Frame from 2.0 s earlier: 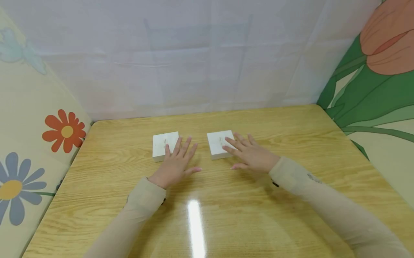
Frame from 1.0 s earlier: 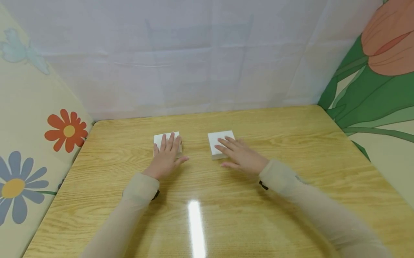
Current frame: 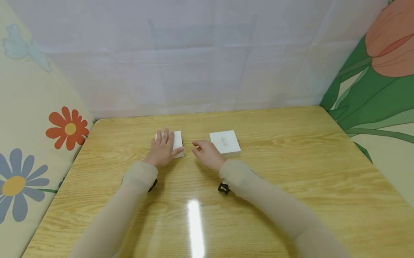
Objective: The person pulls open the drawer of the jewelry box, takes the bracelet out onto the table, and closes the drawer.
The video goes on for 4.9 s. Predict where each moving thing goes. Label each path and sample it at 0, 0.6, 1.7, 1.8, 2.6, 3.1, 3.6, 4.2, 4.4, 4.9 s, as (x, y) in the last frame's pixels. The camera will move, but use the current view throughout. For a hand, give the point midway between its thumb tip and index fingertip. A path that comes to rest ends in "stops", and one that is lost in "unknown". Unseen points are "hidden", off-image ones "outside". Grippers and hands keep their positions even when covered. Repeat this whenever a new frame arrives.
right hand: (193, 146) (185, 146) (181, 145) (183, 145) (187, 142) (191, 142) (191, 142) (194, 140) (196, 140) (196, 137)

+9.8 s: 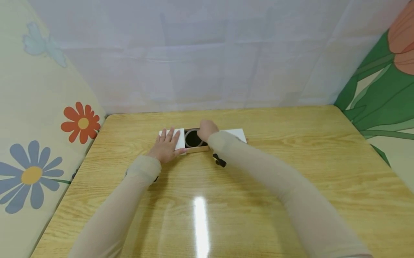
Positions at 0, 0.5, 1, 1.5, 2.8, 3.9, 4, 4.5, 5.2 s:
pale purple bangle bracelet: (194, 138) (195, 138) (195, 137) (197, 136) (209, 132) (225, 132) (226, 132) (231, 131) (237, 131)
right hand: (201, 132) (201, 134) (196, 131) (199, 130) (216, 125) (232, 126) (233, 126) (239, 126) (246, 125)

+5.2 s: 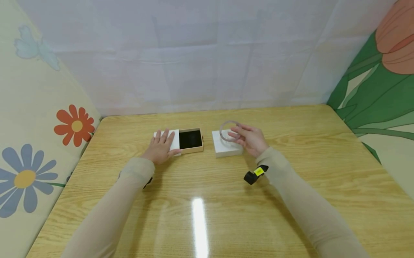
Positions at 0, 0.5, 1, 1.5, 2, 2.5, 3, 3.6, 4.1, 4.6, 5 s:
pale purple bangle bracelet: (230, 131) (235, 132) (238, 131) (243, 131) (247, 131) (250, 132) (254, 133) (257, 134) (262, 135) (264, 136) (266, 137)
right hand: (239, 126) (243, 126) (247, 127) (251, 127) (256, 127) (260, 128) (263, 129) (266, 130) (271, 131) (274, 133) (276, 133)

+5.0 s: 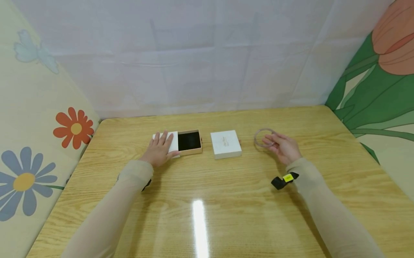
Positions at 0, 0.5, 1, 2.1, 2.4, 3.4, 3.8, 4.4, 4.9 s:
right hand: (274, 133) (277, 134) (277, 135) (281, 139) (281, 141) (281, 143) (282, 143) (283, 139) (279, 136)

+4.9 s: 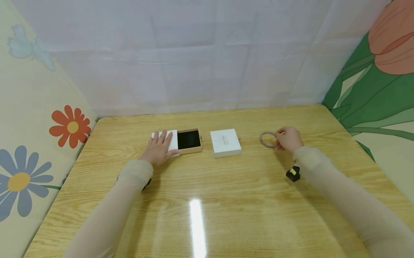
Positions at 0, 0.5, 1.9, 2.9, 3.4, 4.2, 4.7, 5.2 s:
right hand: (278, 135) (268, 133) (250, 135) (235, 138) (226, 138) (216, 138) (212, 137) (209, 137)

